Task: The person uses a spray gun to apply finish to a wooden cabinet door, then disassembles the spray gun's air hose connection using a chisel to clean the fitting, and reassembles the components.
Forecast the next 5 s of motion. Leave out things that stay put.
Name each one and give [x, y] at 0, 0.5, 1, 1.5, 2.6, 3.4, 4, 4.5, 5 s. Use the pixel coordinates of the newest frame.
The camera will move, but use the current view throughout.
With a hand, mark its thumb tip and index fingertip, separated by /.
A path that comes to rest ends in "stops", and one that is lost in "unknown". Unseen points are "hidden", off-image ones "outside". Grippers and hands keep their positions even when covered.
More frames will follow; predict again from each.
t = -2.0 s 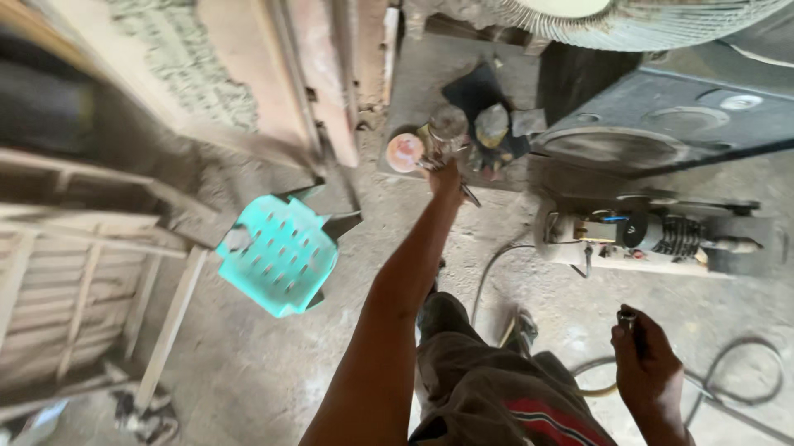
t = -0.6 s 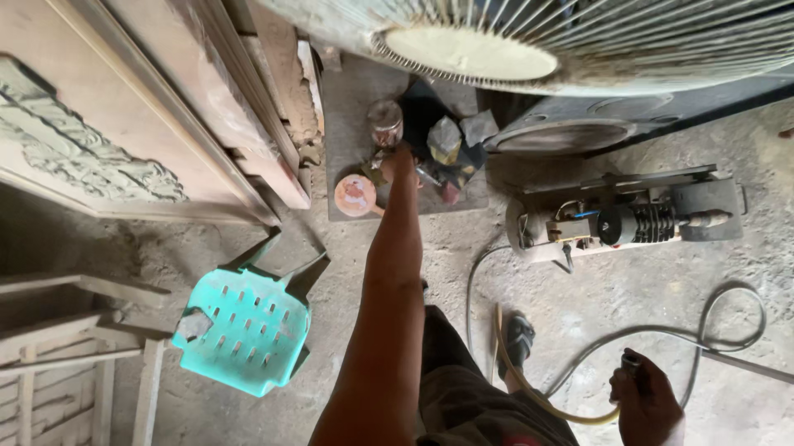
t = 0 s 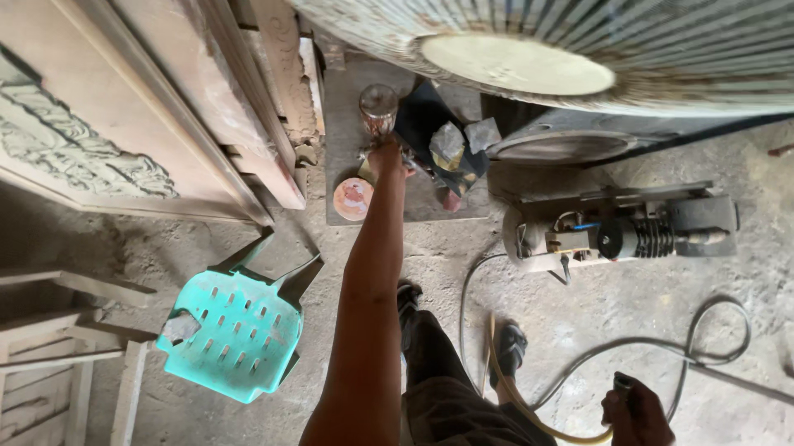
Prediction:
metal spray gun with paint cup: [381, 126] [357, 101] [361, 109] stops
yellowish air hose with metal coupler: [573, 439] [546, 414] [536, 396] [457, 284] [442, 265] [431, 262] [436, 259] [473, 306] outside
small grey sandpaper piece: [483, 134] [483, 134] hidden hidden hidden hidden [512, 205] [477, 177] [477, 177]
left hand: [389, 129]/[391, 139] [365, 96]/[370, 116] [442, 160]/[431, 159] [501, 301]/[499, 290] [431, 282]/[425, 271] [422, 280]/[414, 270] [426, 259]/[424, 252] [466, 330]/[460, 325] outside
right hand: [611, 398]/[621, 380] [579, 373]/[586, 355] [575, 354]/[583, 335] [516, 279]/[517, 283] [455, 177]/[458, 175] [461, 185]/[467, 182] [506, 200]/[510, 195] [491, 266]/[506, 243] [531, 407]/[523, 386]

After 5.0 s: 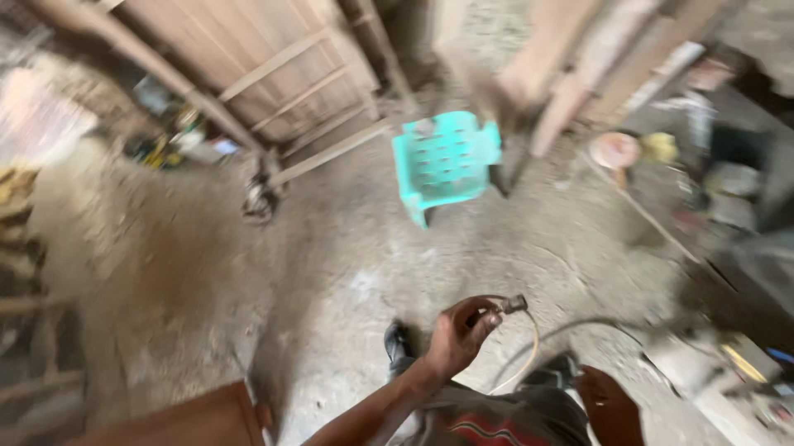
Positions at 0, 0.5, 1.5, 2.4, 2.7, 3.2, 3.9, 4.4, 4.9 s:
yellowish air hose with metal coupler: [528, 317] [245, 243] [50, 257] outside outside outside outside outside outside
left hand: [494, 317]/[490, 314] [243, 258]/[251, 250] [10, 255]/[23, 244] outside outside outside outside outside outside
right hand: [577, 380]/[584, 368] [342, 290]/[342, 251] [243, 184]/[254, 189] [141, 196]/[145, 191] [96, 137]/[100, 134] [55, 135]/[66, 127] outside outside outside

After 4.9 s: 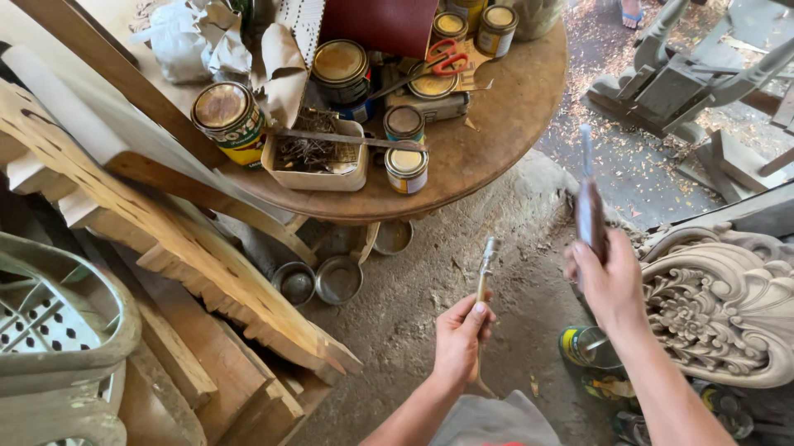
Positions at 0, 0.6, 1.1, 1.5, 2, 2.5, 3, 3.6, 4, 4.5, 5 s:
yellowish air hose with metal coupler: [483, 285] outside outside outside outside outside outside outside outside outside outside
chisel with dark wooden handle: [589, 204] outside outside outside outside outside outside outside outside outside outside
left hand: [484, 308]/[492, 297] outside outside outside outside outside outside outside outside outside outside
right hand: [574, 248]/[584, 235] outside outside outside outside outside outside outside outside outside outside

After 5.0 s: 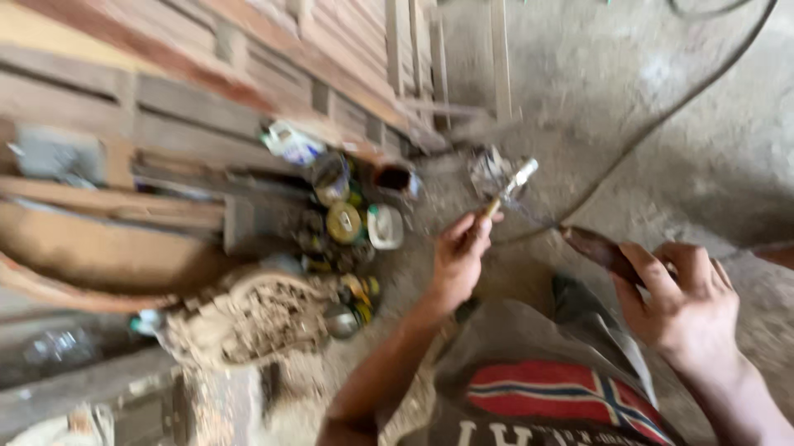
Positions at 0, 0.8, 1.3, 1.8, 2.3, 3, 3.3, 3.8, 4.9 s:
yellowish air hose with metal coupler: [494, 207] [532, 271] [505, 202] [535, 170] [556, 168] [565, 175] [561, 172] stops
chisel with dark wooden handle: [583, 242] [581, 234] [535, 199] stops
left hand: [490, 220]/[503, 217] [539, 285]/[534, 282] [508, 204]/[499, 195] [532, 180]/[536, 177] [556, 178]/[556, 175] [571, 178]/[565, 169] [562, 174]/[557, 170] [552, 171]/[550, 168] [551, 179]/[551, 173]
right hand: [627, 272]/[633, 242] [580, 263]/[591, 257] [532, 210]/[544, 205] [539, 153]/[539, 156] [561, 164]/[561, 165] [575, 166]/[577, 161] [566, 171]/[570, 163] [559, 171]/[559, 163] [570, 174]/[573, 162]

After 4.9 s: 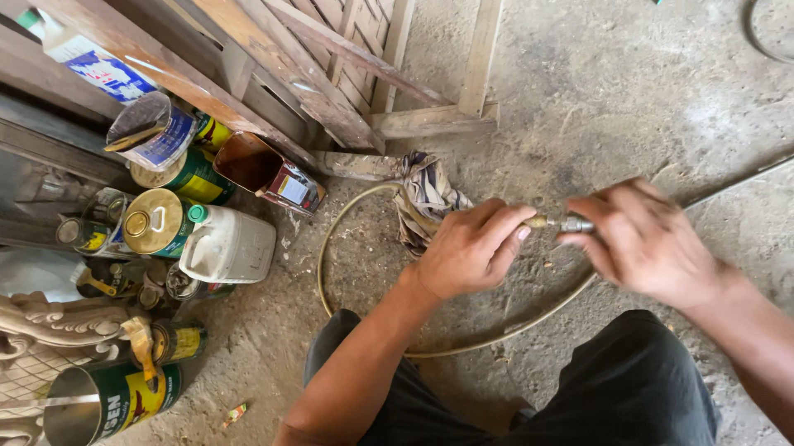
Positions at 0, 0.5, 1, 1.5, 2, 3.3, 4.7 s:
yellowish air hose with metal coupler: [536, 223] [561, 258] [537, 255] [547, 261] [542, 275] [479, 205] [537, 217]
left hand: [524, 234]/[525, 220] [542, 265]/[550, 249] [520, 264]/[523, 245] [536, 268]/[538, 279] [522, 289]/[525, 276] [485, 217]/[469, 193] [514, 245]/[523, 211]
right hand: [566, 234]/[581, 209] [573, 272]/[595, 243] [564, 245]/[576, 251] [588, 249]/[590, 231] [565, 294]/[588, 257] [492, 195]/[488, 191] [574, 176]/[570, 191]

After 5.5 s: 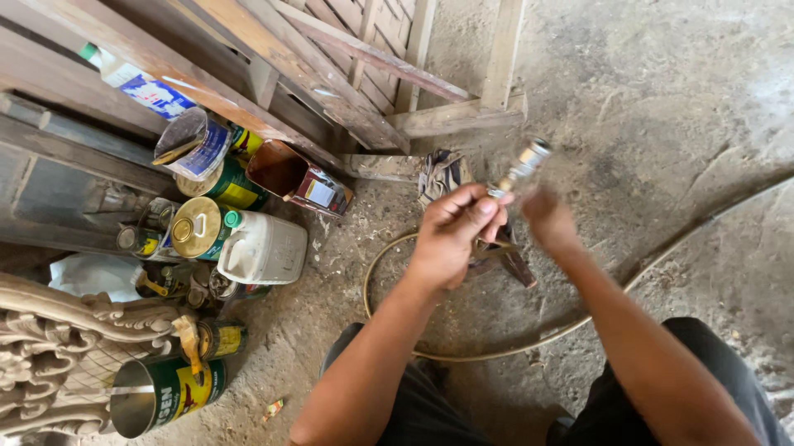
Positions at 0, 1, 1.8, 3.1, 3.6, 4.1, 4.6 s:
yellowish air hose with metal coupler: [502, 186] [452, 148] [455, 151] [432, 150] [435, 152] [442, 155] [452, 158]
chisel with dark wooden handle: [512, 258] [563, 209] [536, 223] [534, 217] [518, 218] [524, 216] [535, 213]
left hand: [495, 202]/[508, 202] [440, 168]/[449, 155] [439, 161]/[463, 159] [426, 165]/[428, 153] [430, 166]/[431, 152] [438, 167]/[438, 151] [450, 171]/[447, 155]
right hand: [528, 213]/[527, 211] [577, 251]/[593, 219] [571, 265]/[570, 230] [551, 267]/[567, 237] [542, 261]/[549, 216] [543, 257]/[553, 210] [566, 250]/[586, 222]

